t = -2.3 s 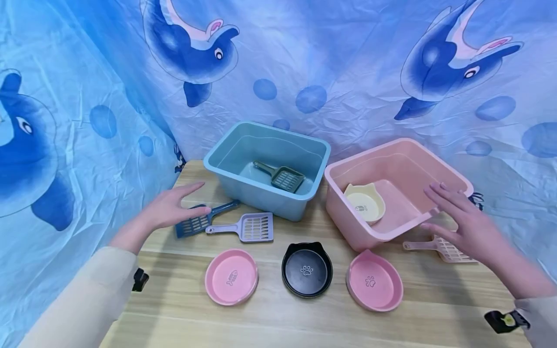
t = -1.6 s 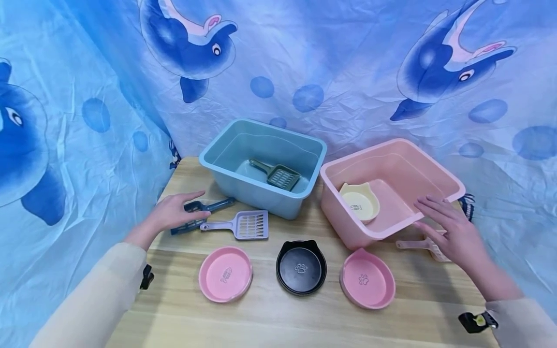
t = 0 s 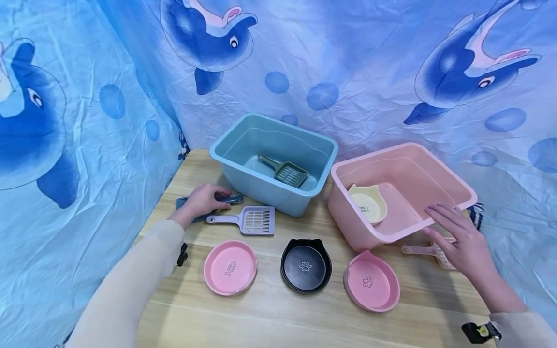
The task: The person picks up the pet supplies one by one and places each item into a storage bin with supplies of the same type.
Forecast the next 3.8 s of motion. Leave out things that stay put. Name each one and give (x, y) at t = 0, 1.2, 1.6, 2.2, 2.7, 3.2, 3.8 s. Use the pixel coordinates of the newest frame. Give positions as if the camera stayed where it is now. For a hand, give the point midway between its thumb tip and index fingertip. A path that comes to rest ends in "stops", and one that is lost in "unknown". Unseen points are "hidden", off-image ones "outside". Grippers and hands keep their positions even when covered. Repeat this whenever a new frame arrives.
dark blue litter scoop: (203, 204) (179, 192) (216, 146) (259, 141) (255, 153) (255, 155) (265, 173)
left hand: (224, 201) (198, 171) (238, 121) (281, 123) (270, 140) stops

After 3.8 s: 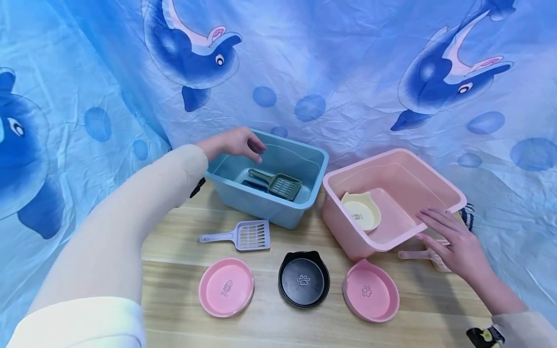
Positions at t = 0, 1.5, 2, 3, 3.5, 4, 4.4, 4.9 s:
lavender litter scoop: (245, 236) (245, 236) (245, 236) (244, 235) (245, 235) (244, 232) (246, 232) (252, 224)
left hand: (258, 155) (196, 215) (207, 227) (219, 236) (221, 237) (219, 234) (217, 233) (219, 224)

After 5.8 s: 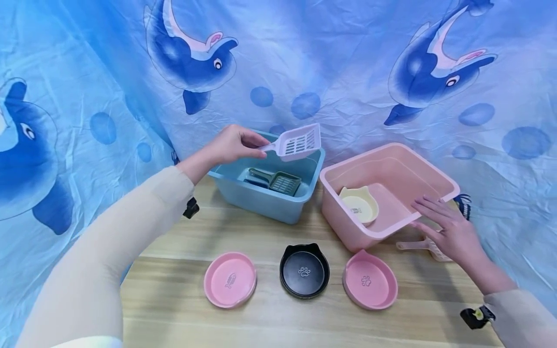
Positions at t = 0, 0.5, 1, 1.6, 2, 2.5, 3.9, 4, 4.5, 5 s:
lavender litter scoop: (292, 143) (290, 132) (286, 142) (282, 152) (283, 184) stops
left hand: (263, 151) (268, 146) (263, 152) (260, 158) (258, 155) (254, 150) (220, 178) stops
right hand: (410, 216) (410, 215) (412, 216) (412, 216) (412, 216) (412, 216) (413, 218) (412, 218) (409, 217) (435, 219)

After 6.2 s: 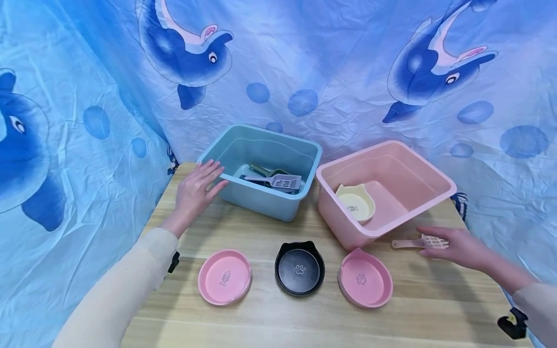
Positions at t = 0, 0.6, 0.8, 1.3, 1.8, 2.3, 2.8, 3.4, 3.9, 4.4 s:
pale pink litter scoop: (431, 243) (429, 243) (430, 243) (435, 239) (435, 241) (435, 247) (446, 265) (470, 260) (429, 195) (349, 151)
right hand: (418, 244) (403, 245) (400, 247) (399, 250) (400, 248) (400, 250) (409, 250) (438, 237) (400, 172) (326, 122)

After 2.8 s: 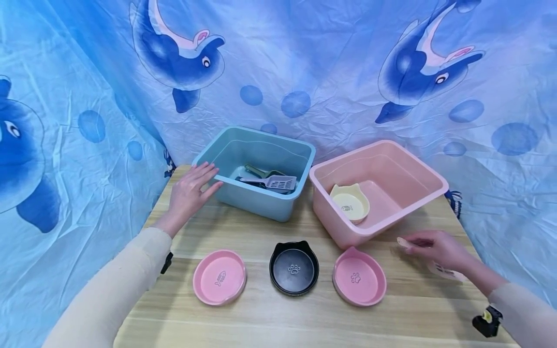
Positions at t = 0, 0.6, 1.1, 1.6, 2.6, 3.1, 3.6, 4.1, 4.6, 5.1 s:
pale pink litter scoop: (438, 262) (460, 256) (416, 192) (337, 150) (274, 161) (266, 185) (266, 185) hidden hidden hidden
right hand: (403, 249) (429, 234) (389, 170) (315, 122) (255, 135) (262, 146) (290, 146) (356, 160) (403, 187) (419, 202)

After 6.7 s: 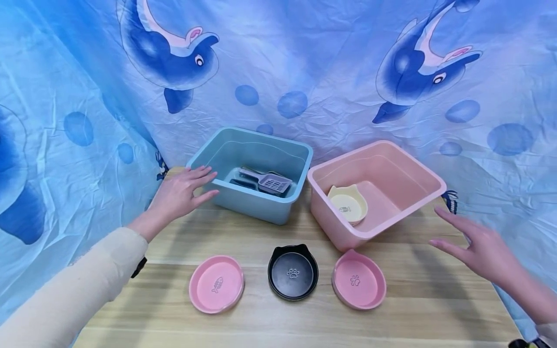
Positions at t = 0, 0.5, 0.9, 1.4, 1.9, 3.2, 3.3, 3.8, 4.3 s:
right hand: (433, 228) (418, 245) (405, 250) (385, 261) (380, 268) (365, 266) stops

